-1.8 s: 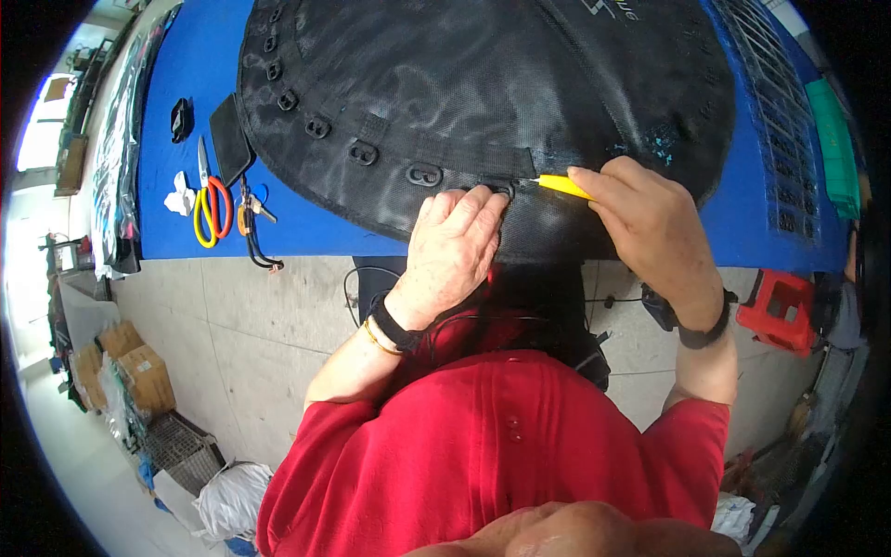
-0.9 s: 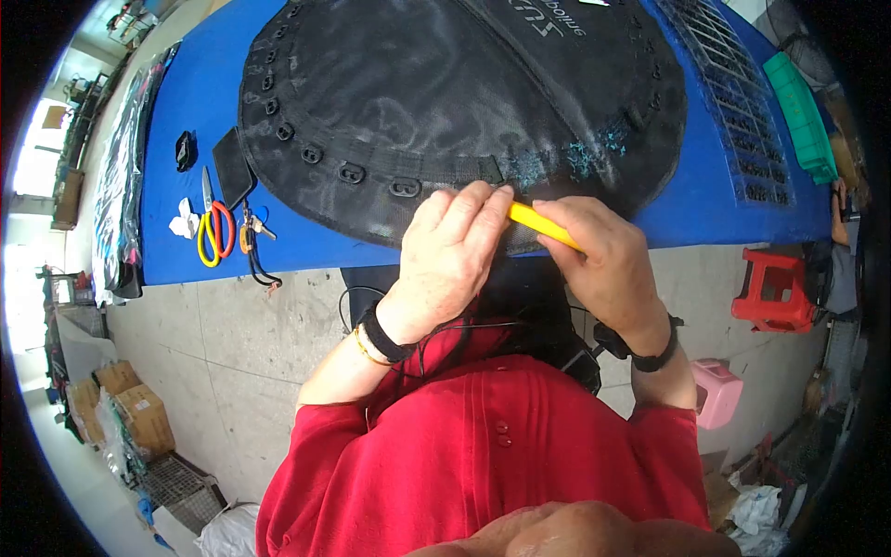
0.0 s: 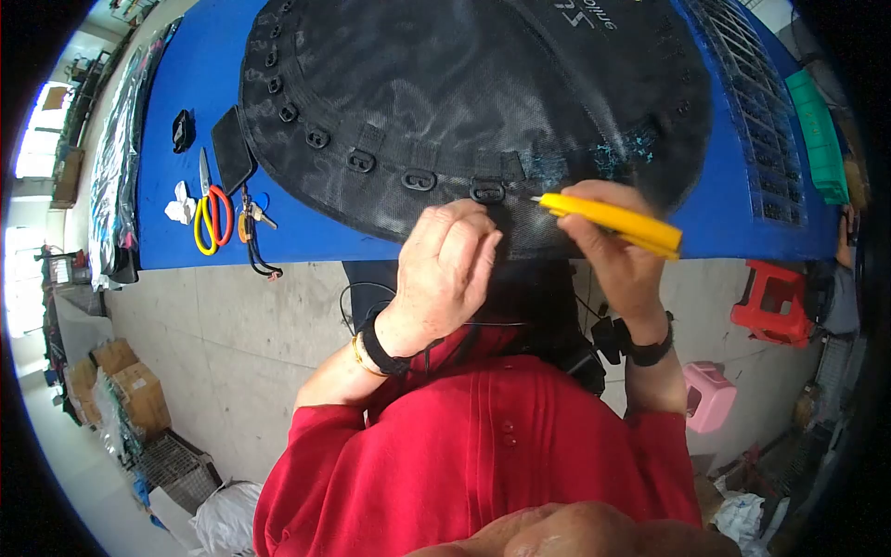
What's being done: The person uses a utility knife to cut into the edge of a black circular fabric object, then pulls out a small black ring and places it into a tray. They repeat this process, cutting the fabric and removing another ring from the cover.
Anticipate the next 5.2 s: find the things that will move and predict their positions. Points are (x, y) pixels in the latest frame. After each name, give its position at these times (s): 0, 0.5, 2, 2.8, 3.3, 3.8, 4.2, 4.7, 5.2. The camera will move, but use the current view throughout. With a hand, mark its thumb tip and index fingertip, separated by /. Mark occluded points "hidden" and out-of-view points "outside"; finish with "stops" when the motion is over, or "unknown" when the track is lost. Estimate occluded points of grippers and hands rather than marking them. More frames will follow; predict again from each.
yellow utility knife: (606, 219) (576, 161) (553, 171) (571, 173) (578, 171) (581, 176) (556, 166) (547, 165) (558, 167)
left hand: (490, 239)/(492, 218) (499, 231)/(501, 188) (491, 227)/(499, 194) stops
right hand: (562, 223)/(572, 196) (544, 169)/(541, 144) (521, 182)/(520, 163) (537, 187)/(536, 165) (545, 187)/(544, 165) (544, 189)/(545, 166) (517, 178)/(517, 160) (509, 176)/(508, 163) (521, 177)/(523, 163)

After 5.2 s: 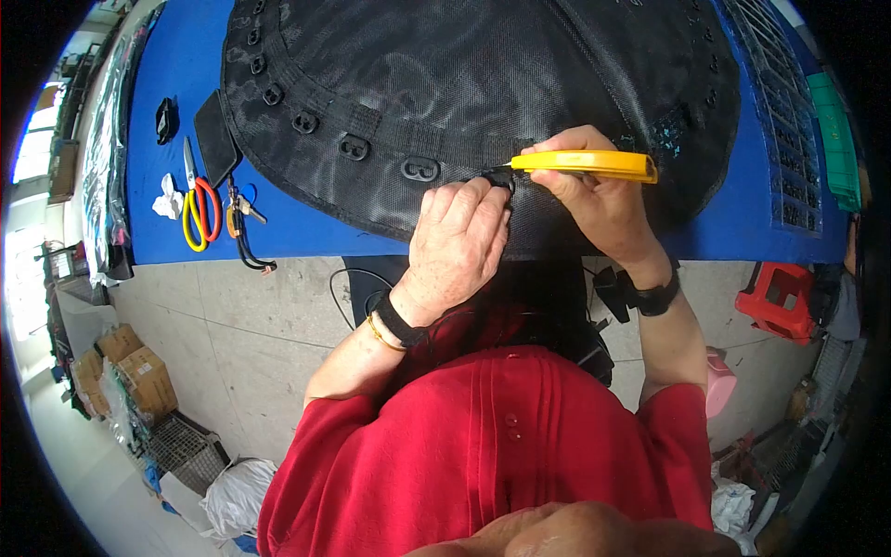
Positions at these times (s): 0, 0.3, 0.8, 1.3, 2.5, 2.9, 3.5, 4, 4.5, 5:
yellow utility knife: (581, 163) (593, 164) (606, 158) (613, 154) (620, 149) (633, 135) (629, 136) (627, 136) (618, 138) (620, 157)
small black plastic ring: (498, 182) (499, 184) (492, 200) (492, 201) hidden hidden hidden hidden hidden hidden
left hand: (499, 216)/(508, 190) (500, 216)/(506, 193) (494, 222)/(496, 209) (496, 222)/(492, 211) (494, 213)/(490, 161) (497, 215)/(502, 186) stops
right hand: (537, 172)/(540, 155) (548, 175)/(553, 156) (566, 172)/(567, 151) (574, 165)/(573, 143) (583, 155)/(579, 140) (627, 132)/(594, 121) (623, 135)/(587, 123) (619, 137)/(586, 125) (600, 142)/(576, 134) (600, 157)/(606, 116)

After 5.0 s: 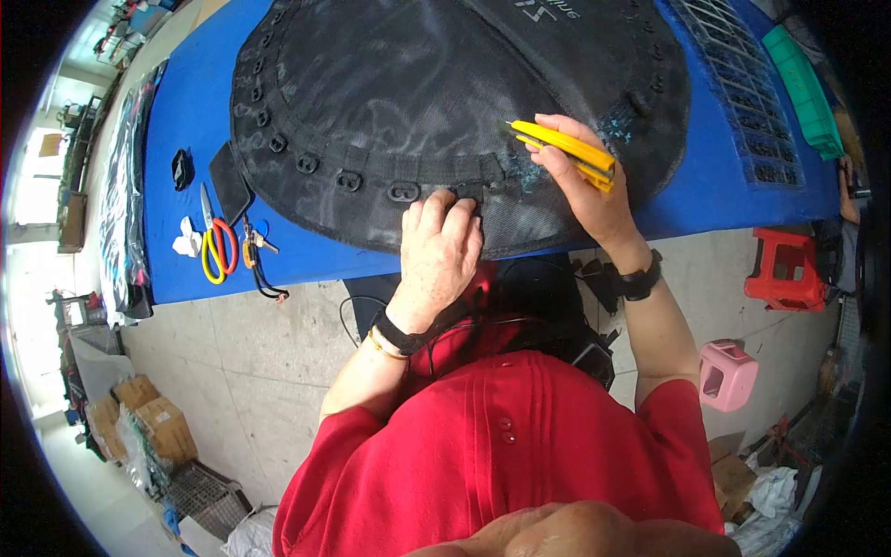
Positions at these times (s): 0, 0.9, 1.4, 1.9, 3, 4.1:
yellow utility knife: (562, 148) (536, 177) stops
right hand: (544, 152)/(543, 117) (540, 198)/(517, 166) (545, 197)/(516, 167) (570, 200)/(532, 164) (576, 192)/(557, 165) (567, 206)/(557, 169)

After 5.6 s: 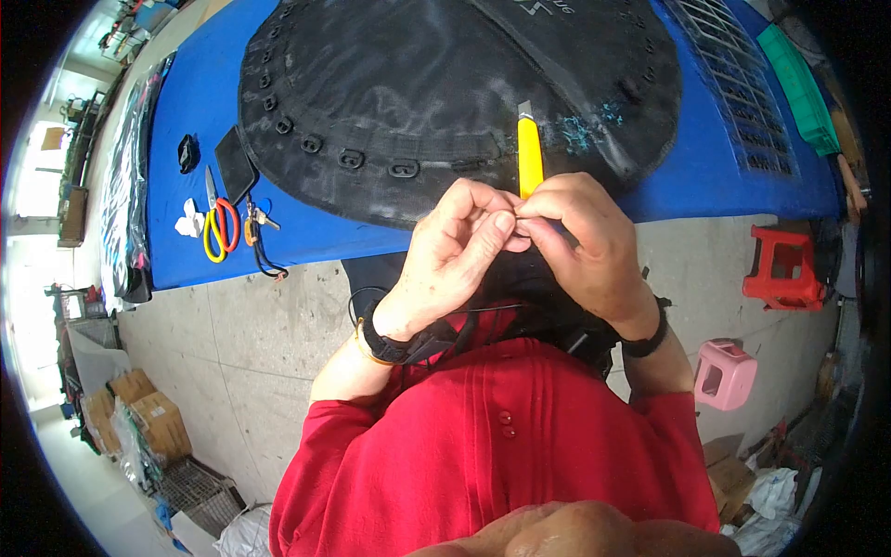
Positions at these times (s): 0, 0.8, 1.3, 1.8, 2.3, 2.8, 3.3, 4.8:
small black plastic ring: hidden hidden (688, 121) (705, 116) (716, 117) (715, 116) (729, 80) hidden
left hand: (502, 217)/(508, 209) (441, 185)/(442, 170) (424, 181)/(430, 171) (423, 186)/(433, 172) stops
right hand: (527, 218)/(528, 208) (621, 163)/(623, 140) (695, 126)/(692, 113) (709, 117)/(709, 115) (719, 117)/(719, 115) (723, 116)/(721, 113) (735, 80)/(733, 75) (728, 74)/(725, 70)

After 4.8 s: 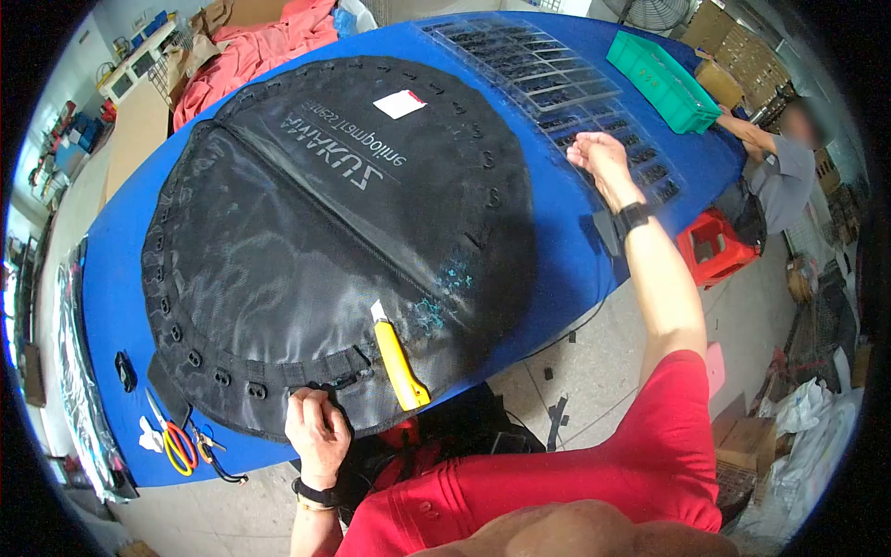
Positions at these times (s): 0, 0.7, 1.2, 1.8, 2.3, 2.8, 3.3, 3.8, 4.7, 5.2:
yellow utility knife: (395, 361) (395, 361) (395, 361) (395, 361) (395, 361) (395, 361) (395, 352) (365, 376) (321, 381) (322, 381)
left hand: (323, 408)/(324, 396) (327, 405)/(325, 395) (328, 415)/(325, 404) (331, 410)/(302, 382) (333, 416)/(311, 386) (327, 422)/(308, 394) (330, 422)/(303, 395) stops
right hand: (579, 140)/(575, 136) (506, 279)/(501, 273) (495, 268)/(493, 258) (495, 271)/(492, 261) (494, 273)/(492, 263) (471, 295)/(471, 276) (391, 383)/(380, 337) (363, 386)/(344, 361) (325, 388)/(305, 372) (327, 388)/(308, 373)

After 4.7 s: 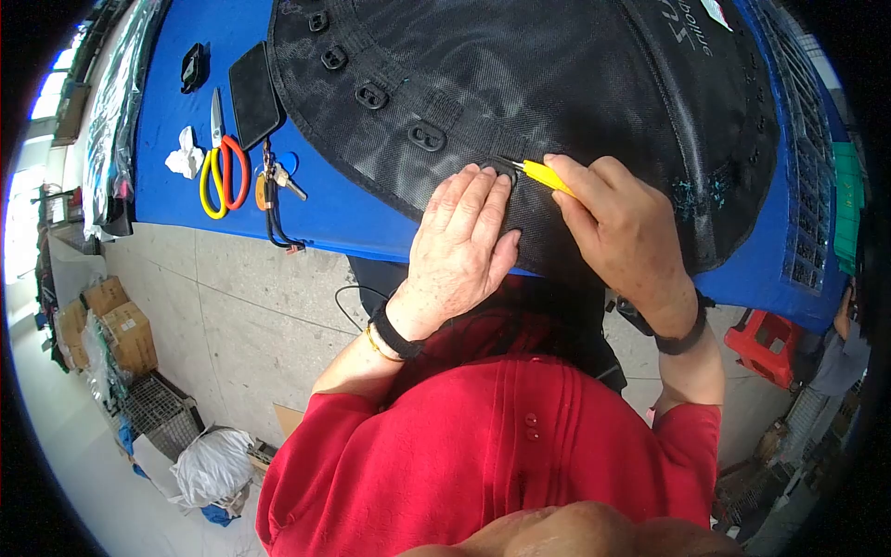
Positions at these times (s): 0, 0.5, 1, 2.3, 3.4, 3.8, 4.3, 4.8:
yellow utility knife: (557, 182) (556, 183) (571, 194) (578, 215) (581, 208) (552, 183) (540, 180) (549, 186)
right hand: (564, 196)/(556, 159) (565, 197)/(557, 163) (579, 211)/(576, 179) (577, 235)/(581, 200) (572, 225)/(576, 176) (554, 200)/(547, 153) (550, 196)/(538, 156) (564, 201)/(551, 167)

